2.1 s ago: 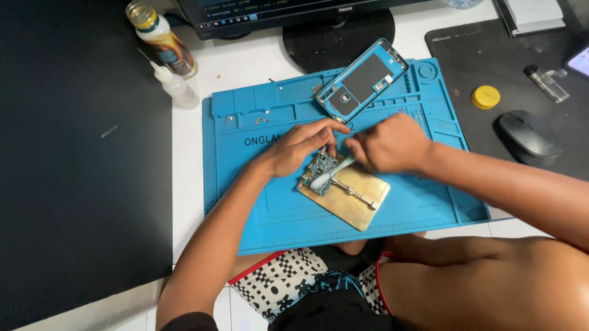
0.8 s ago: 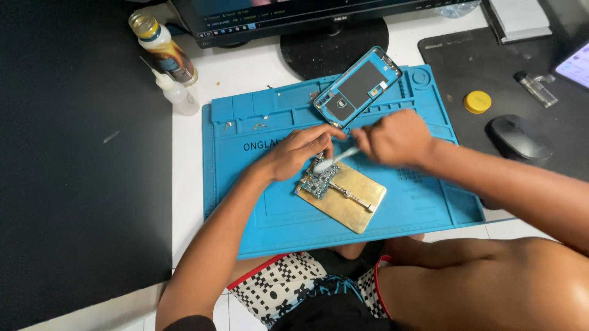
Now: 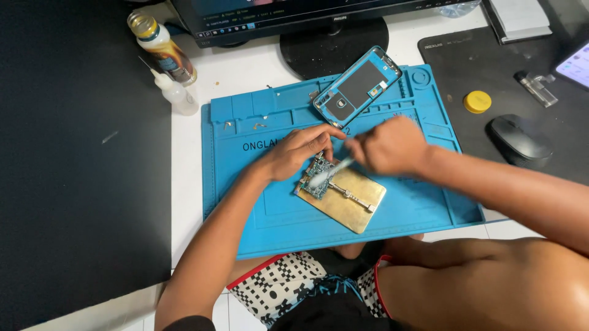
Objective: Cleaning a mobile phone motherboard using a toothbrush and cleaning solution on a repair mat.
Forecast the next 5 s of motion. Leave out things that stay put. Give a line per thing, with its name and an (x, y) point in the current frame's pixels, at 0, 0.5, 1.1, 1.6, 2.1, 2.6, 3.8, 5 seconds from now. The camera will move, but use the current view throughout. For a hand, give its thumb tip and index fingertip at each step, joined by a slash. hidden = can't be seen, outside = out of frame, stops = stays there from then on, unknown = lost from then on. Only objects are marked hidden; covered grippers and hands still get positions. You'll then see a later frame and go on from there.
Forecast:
pale green and white toothbrush: (340, 167) (335, 177) (339, 162) (334, 182) (341, 165) (350, 147) (349, 174) (346, 182)
right hand: (352, 144)/(372, 154) (342, 154)/(363, 162) (352, 141)/(374, 149) (342, 160)/(365, 167) (353, 142)/(372, 147) (364, 125)/(390, 136) (379, 180)/(374, 171) (378, 186)/(366, 171)

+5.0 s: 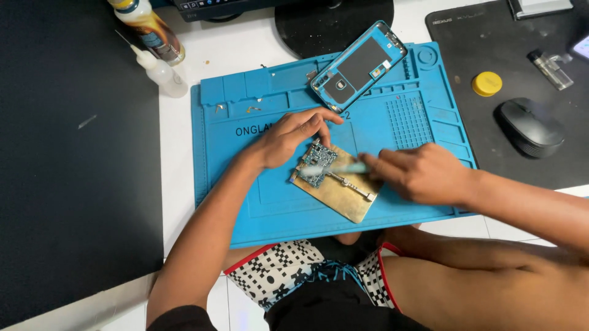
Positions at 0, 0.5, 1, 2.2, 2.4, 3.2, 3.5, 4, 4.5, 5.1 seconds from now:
pale green and white toothbrush: (344, 169) (354, 144) (340, 174) (349, 156) (354, 148) (348, 160) (355, 147) (345, 175) (357, 141) (348, 155)
right hand: (378, 173)/(365, 157) (388, 150)/(374, 136) (371, 176)/(358, 161) (382, 163)/(365, 147) (386, 156)/(369, 140) (383, 165)/(367, 154) (387, 155)/(373, 140) (376, 178)/(362, 165) (387, 149)/(377, 138) (379, 160)/(371, 151)

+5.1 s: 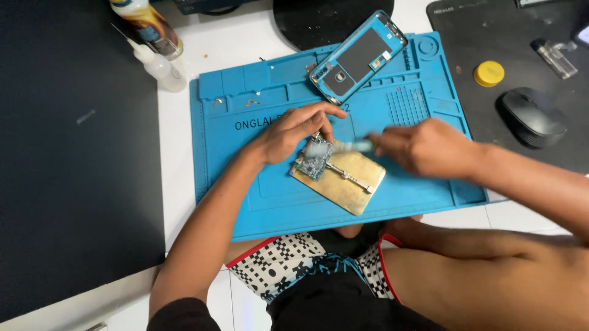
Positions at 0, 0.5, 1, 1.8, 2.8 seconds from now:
pale green and white toothbrush: (350, 147) (343, 162) (350, 141) (352, 145) (358, 132)
right hand: (381, 152)/(372, 143) (374, 168)/(368, 160) (383, 147)/(369, 138) (385, 151)/(371, 140) (388, 137)/(376, 126)

